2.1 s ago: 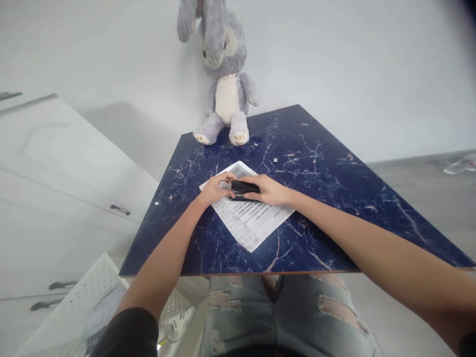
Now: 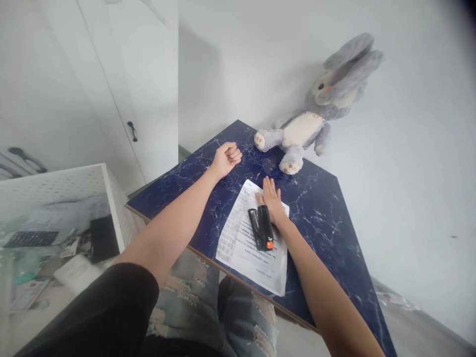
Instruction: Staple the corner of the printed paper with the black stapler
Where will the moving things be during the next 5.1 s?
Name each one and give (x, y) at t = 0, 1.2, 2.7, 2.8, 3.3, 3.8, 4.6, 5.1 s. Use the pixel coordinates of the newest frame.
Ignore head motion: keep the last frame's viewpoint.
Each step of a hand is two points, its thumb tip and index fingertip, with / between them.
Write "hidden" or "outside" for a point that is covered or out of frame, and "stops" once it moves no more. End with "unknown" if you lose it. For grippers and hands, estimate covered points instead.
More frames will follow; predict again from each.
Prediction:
black stapler with orange button: (262, 228) (271, 210) (315, 213) (315, 213) (317, 217) (318, 219) (312, 235) (314, 243)
printed paper: (253, 241) (282, 240) (282, 215) (283, 210) (277, 208) (277, 217) (268, 227) (270, 223)
left hand: (237, 142)/(225, 155) (269, 188)/(271, 191) (264, 174)/(265, 173) (261, 170)/(263, 170) (259, 168)/(260, 168) (266, 176)/(266, 175) (271, 181)/(268, 180) (268, 177)/(267, 178)
right hand: (258, 194)/(263, 179) (281, 217)/(279, 209) (347, 205)/(333, 210) (344, 205)/(330, 210) (340, 205)/(328, 209) (322, 208)/(319, 205) (321, 221)/(301, 217) (319, 238)/(296, 227)

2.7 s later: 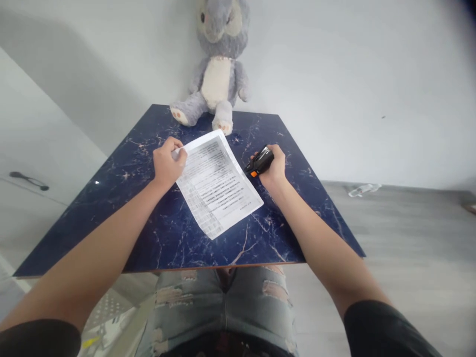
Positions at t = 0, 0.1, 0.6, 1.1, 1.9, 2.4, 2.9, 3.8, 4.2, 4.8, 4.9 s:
black stapler with orange button: (260, 162) (260, 162) (263, 165) (262, 166) (263, 184) (265, 191) (269, 199) (274, 199) (256, 173) (222, 194) (222, 194)
printed paper: (217, 183) (215, 178) (207, 180) (209, 190) (208, 204) (207, 199) (204, 199) (210, 202) (213, 204) stops
left hand: (183, 152)/(183, 151) (178, 150)/(179, 149) (176, 150)/(175, 148) (185, 153)/(185, 153) (194, 156)/(194, 156) (191, 153)/(192, 154) (191, 153)/(190, 153) (199, 160)/(198, 159) (218, 182)/(225, 178) (206, 172)/(217, 174) (205, 174)/(217, 176)
right hand: (271, 140)/(266, 151) (269, 141)/(264, 152) (266, 143)/(262, 153) (247, 156)/(249, 154) (250, 169)/(241, 174) (252, 187)/(238, 187) (253, 205)/(243, 208) (258, 202)/(251, 203) (244, 165)/(240, 167) (220, 204)/(215, 197) (235, 208)/(219, 198)

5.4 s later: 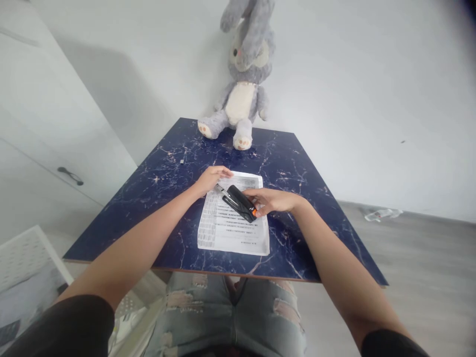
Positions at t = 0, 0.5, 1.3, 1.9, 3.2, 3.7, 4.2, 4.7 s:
black stapler with orange button: (240, 202) (240, 187) (238, 183) (244, 195) (244, 195) (244, 195) (240, 191) (240, 192)
left hand: (222, 179)/(233, 176) (218, 161)/(225, 162) (221, 166)/(229, 167) (241, 182)/(240, 165) (186, 163)/(190, 161) (228, 170)/(229, 170) (229, 193)/(232, 183) (230, 189)/(230, 183)
right hand: (255, 218)/(237, 203) (250, 194)/(232, 178) (248, 186)/(233, 178) (241, 185)/(241, 172) (287, 175)/(281, 173) (273, 169)/(269, 166) (241, 198)/(241, 194) (241, 198)/(241, 193)

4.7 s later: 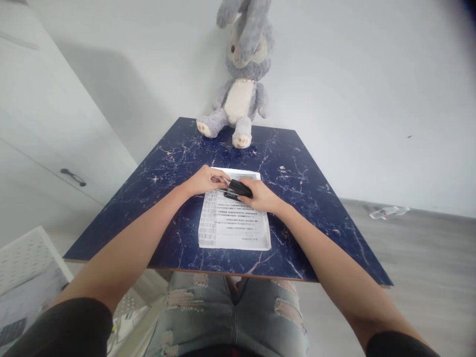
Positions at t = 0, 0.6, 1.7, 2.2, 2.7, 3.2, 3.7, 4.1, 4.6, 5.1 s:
black stapler with orange button: (239, 190) (239, 190) (239, 190) (239, 190) (239, 189) (228, 194) (261, 202) (281, 206) stops
printed paper: (234, 210) (234, 210) (234, 210) (234, 210) (234, 210) (235, 210) (269, 220) (284, 220) (236, 212) (204, 216)
left hand: (229, 188)/(229, 182) (228, 194)/(229, 185) (228, 194)/(227, 189) (218, 193)/(220, 186) (231, 197)/(235, 179) (213, 161)/(217, 166) (218, 165)/(219, 169) (205, 152)/(196, 167) (183, 142)/(177, 161) (168, 138)/(169, 158)
right hand: (240, 197)/(239, 192) (240, 197)/(240, 192) (240, 198)/(240, 192) (241, 197)/(240, 192) (236, 198)/(235, 190) (227, 200)/(228, 195) (260, 209)/(260, 204) (277, 179)/(281, 171) (219, 174)/(229, 163) (192, 177)/(201, 163)

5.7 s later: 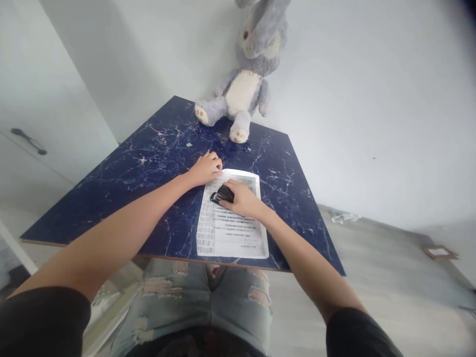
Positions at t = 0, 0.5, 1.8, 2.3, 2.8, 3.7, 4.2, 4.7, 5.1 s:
black stapler with orange button: (224, 195) (287, 173) (279, 178) (279, 177) (280, 189) (277, 192) (276, 197) (277, 199) (277, 201)
printed paper: (231, 215) (236, 204) (232, 173) (231, 173) (229, 172) (227, 173) (226, 175) (225, 179) (222, 182)
left hand: (222, 173)/(221, 171) (220, 159)/(217, 159) (204, 138)/(198, 141) (204, 138)/(197, 140) (203, 137)/(195, 138) (204, 136)/(196, 138) stops
right hand: (219, 202)/(226, 197) (299, 166)/(296, 165) (288, 166)/(287, 169) (283, 164)/(281, 166) (266, 186)/(264, 182) (259, 195)/(263, 191) (261, 202)/(260, 194) (261, 202)/(260, 198) (261, 205)/(256, 197)

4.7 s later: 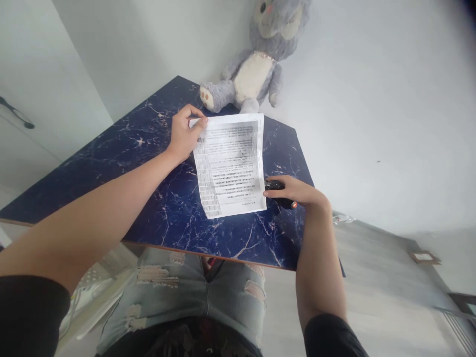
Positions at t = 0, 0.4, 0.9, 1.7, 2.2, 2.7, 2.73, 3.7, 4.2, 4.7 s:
black stapler with orange button: (280, 193) (278, 196) (279, 199) (271, 202) (263, 204) (275, 201) (276, 201) (242, 181) (243, 179) (245, 174)
printed paper: (231, 166) (228, 168) (227, 170) (228, 174) (225, 178) (225, 190) (224, 190) (234, 197) stops
left hand: (209, 117)/(202, 120) (211, 117)/(202, 123) (213, 118)/(204, 124) (216, 123)/(208, 127) (217, 124)/(212, 129) (223, 152)/(223, 143) (224, 155)/(225, 146) (226, 165)/(232, 164) (222, 158)/(230, 161) (228, 155)/(234, 157)
right hand: (265, 195)/(264, 191) (265, 198)/(260, 190) (269, 203)/(259, 192) (266, 216)/(257, 207) (261, 218)/(264, 209) (268, 214)/(258, 201) (269, 213)/(259, 199) (241, 157)/(237, 167) (238, 178)/(238, 161) (251, 184)/(242, 167)

